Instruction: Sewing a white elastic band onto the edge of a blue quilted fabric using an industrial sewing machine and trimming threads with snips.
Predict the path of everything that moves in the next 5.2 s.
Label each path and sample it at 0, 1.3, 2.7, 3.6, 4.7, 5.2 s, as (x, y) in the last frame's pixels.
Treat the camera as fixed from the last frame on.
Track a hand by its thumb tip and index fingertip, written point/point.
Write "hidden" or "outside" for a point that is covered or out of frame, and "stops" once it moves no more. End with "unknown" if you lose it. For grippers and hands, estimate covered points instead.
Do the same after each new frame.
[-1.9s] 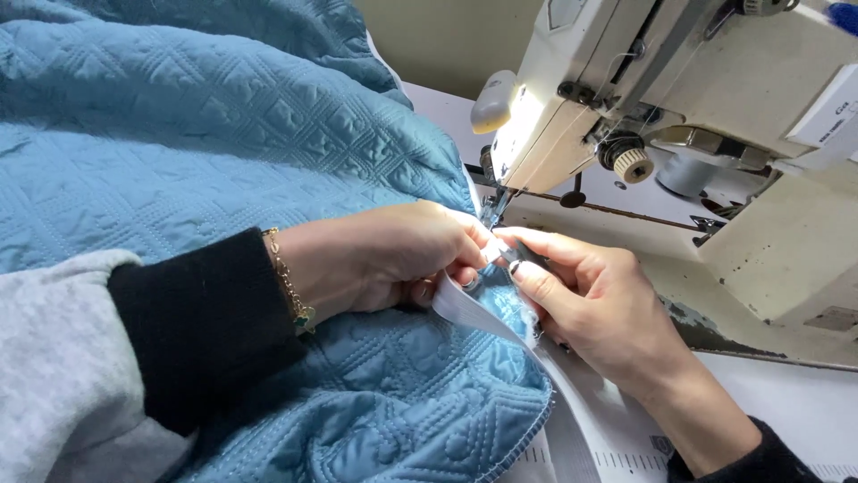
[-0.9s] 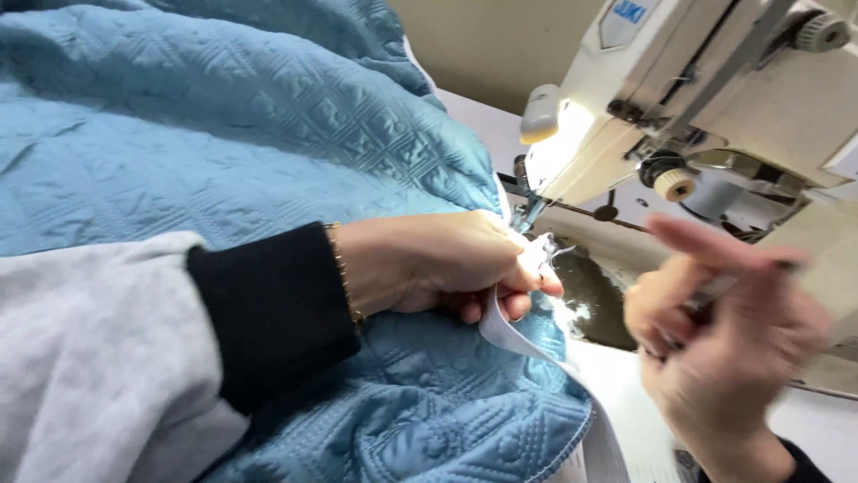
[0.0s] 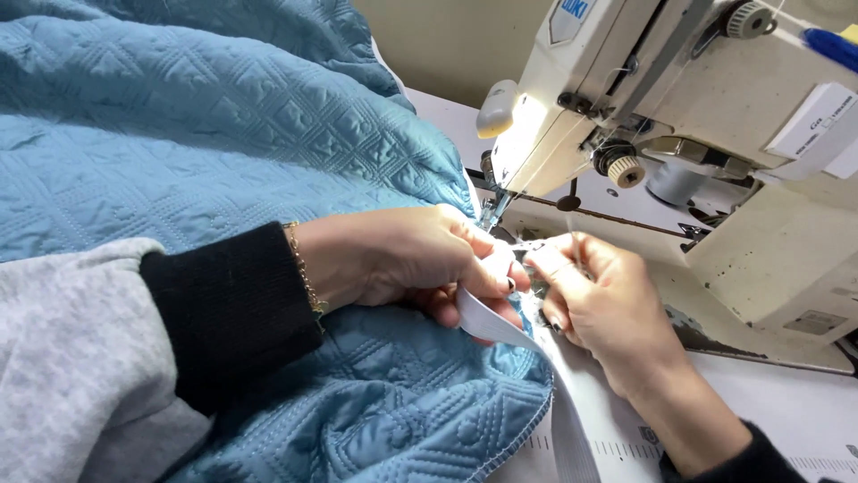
blue quilted fabric: (228, 177) (251, 179) (264, 174) (261, 179) (257, 170) (268, 174)
white elastic band: (516, 335) (532, 356) (530, 361) (544, 361) (531, 337) (535, 336)
metal thread snips: (579, 262) (577, 277) (579, 318) (575, 294) (601, 264) (576, 241)
left hand: (509, 301)/(508, 295) (515, 274)/(487, 285) (516, 282)/(512, 305) (531, 276)/(524, 302) (512, 271)/(506, 264) (502, 279)/(483, 272)
right hand: (534, 253)/(537, 276) (539, 289)/(537, 309) (565, 323)/(533, 285) (552, 291)/(540, 292) (544, 258)/(543, 263) (547, 238)/(539, 247)

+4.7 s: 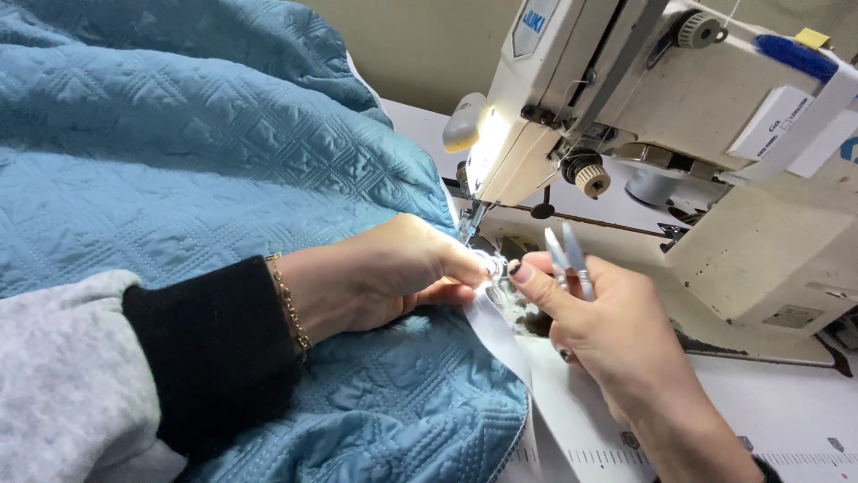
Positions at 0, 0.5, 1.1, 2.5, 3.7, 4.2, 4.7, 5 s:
blue quilted fabric: (221, 195) (233, 198) (221, 206) (204, 208) (217, 209) (214, 197) (202, 213) (202, 213)
white elastic band: (507, 349) (510, 347) (509, 354) (509, 350) (489, 381) (519, 334) (506, 315) (503, 318)
metal thread snips: (572, 272) (550, 249) (572, 265) (548, 270) (576, 340) (567, 317) (557, 305) (550, 309)
left hand: (485, 283)/(479, 276) (477, 291)/(456, 285) (492, 279)/(461, 290) (485, 280)/(464, 294) (488, 327)/(481, 325) (476, 257)/(487, 261) (452, 281)/(448, 312) (480, 289)/(455, 304)
right hand: (516, 268)/(517, 273) (520, 247)/(514, 256) (508, 273)/(498, 263) (516, 287)/(510, 305) (515, 361)/(506, 388) (503, 340)/(524, 360) (517, 321)/(508, 315) (511, 326)/(503, 327)

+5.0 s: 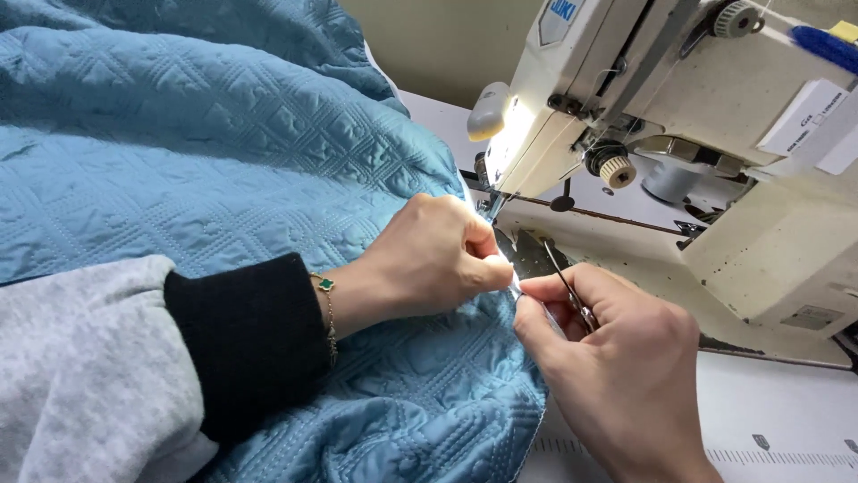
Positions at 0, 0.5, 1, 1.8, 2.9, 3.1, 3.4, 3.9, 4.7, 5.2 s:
blue quilted fabric: (228, 188) (237, 185) (240, 173) (237, 169) (242, 170) (251, 167) (240, 169) (239, 171) (245, 174) (237, 172)
white elastic band: (523, 302) (497, 295) (513, 358) (494, 354) stops
metal thread snips: (572, 293) (562, 301) (566, 284) (536, 268) (536, 278) (538, 277) (547, 269) (528, 278) (531, 277) (531, 230)
left hand: (499, 273)/(474, 287) (517, 264)/(473, 296) (480, 263)/(477, 280) (471, 256)/(471, 245) (468, 262)/(459, 251) (469, 257)/(459, 257) (484, 236)/(498, 258) (486, 235)/(433, 224) (492, 247)/(433, 230) (466, 237)/(456, 237)
right hand: (532, 309)/(523, 310) (477, 334)/(469, 326) (493, 313)/(495, 321) (519, 263)/(496, 230) (513, 275)/(491, 232) (511, 272)/(491, 233) (535, 243)/(516, 209) (507, 261)/(483, 226) (509, 248)/(507, 279) (493, 228)/(495, 264)

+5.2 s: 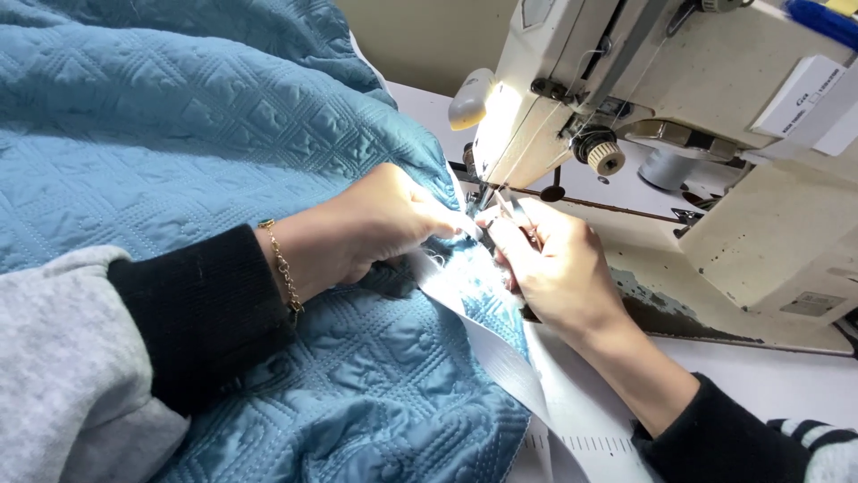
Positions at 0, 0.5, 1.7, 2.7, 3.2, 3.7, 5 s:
blue quilted fabric: (214, 172) (219, 166) (224, 163) (209, 168) (204, 161) (201, 156) (214, 168)
white elastic band: (489, 349) (485, 341) (492, 348) (494, 351) (485, 349) (476, 363) (492, 330)
metal thread snips: (520, 224) (505, 222) (500, 232) (529, 226) (540, 198) (575, 353) (524, 275)
left hand: (455, 233)/(445, 233) (465, 230)/(430, 234) (464, 229)/(455, 237) (475, 252)/(450, 257) (479, 238)/(473, 258) (496, 295)/(493, 306) (471, 250)/(440, 257)
right hand: (482, 222)/(485, 260) (488, 216)/(471, 213) (481, 229)/(470, 214) (495, 240)/(500, 271) (493, 218)/(495, 229) (510, 271)/(545, 281) (499, 244)/(473, 252)

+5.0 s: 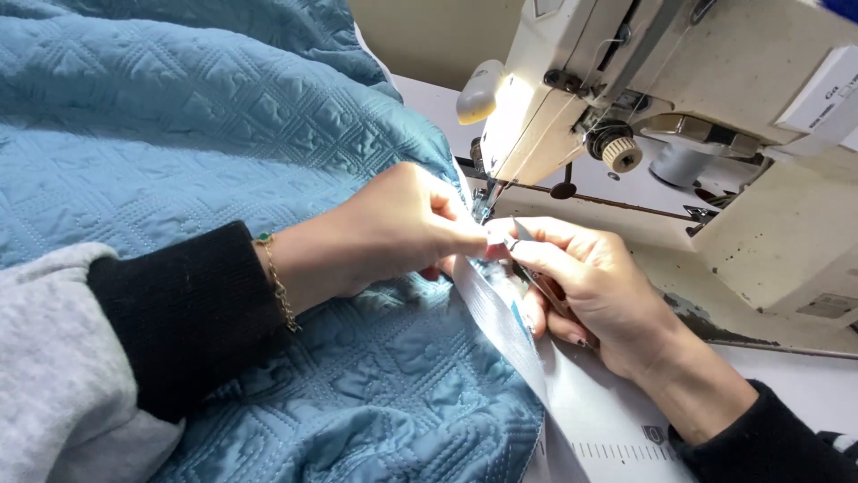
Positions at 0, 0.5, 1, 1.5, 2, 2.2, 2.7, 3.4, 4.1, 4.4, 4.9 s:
blue quilted fabric: (221, 168) (214, 169) (218, 172) (214, 172) (206, 175) (205, 177) (207, 180) (213, 171) (248, 209) (275, 241) (223, 249)
white elastic band: (507, 335) (498, 323) (505, 333) (510, 333) (514, 335) (515, 337) (502, 338) (511, 319) (584, 428) (601, 394) (565, 374)
metal thread snips: (539, 278) (529, 271) (533, 277) (550, 243) (563, 232) (561, 262) (619, 333) (552, 243) (688, 310) (770, 367) (770, 367)
left hand: (485, 252)/(453, 260) (485, 239)/(479, 232) (478, 253)/(483, 242) (491, 262)/(496, 256) (493, 276)/(495, 264) (491, 273)/(492, 264) (468, 279)/(459, 272) (473, 258)/(474, 251) (654, 404)/(593, 409) outside (547, 414)/(539, 414)
right hand: (513, 246)/(486, 253) (511, 245)/(484, 217) (507, 253)/(483, 222) (515, 251)/(545, 288) (530, 255)/(521, 266) (537, 239)/(525, 259) (554, 278)/(543, 283) (497, 247)/(514, 281) (676, 312)/(669, 289) (657, 292)/(624, 277) (529, 290)/(533, 294)

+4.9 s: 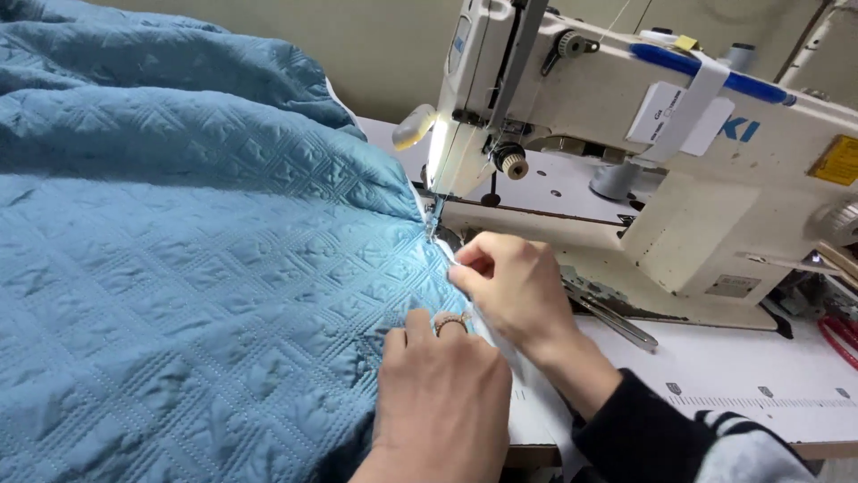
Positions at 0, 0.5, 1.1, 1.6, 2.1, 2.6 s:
blue quilted fabric: (214, 248) (209, 238) (220, 221) (221, 223) (226, 221) (253, 216)
white elastic band: (489, 338) (506, 331) (457, 265) (450, 304) (450, 311) (436, 302)
left hand: (475, 370)/(473, 374) (361, 278)/(381, 253) (387, 301)/(379, 304) (436, 323)/(416, 332) (431, 361)/(422, 366) (426, 214)/(420, 197)
right hand: (455, 273)/(459, 277) (605, 251)/(597, 297) (474, 271)/(492, 280) (467, 340)/(436, 303) (460, 360)/(431, 318) (439, 361)/(427, 320)

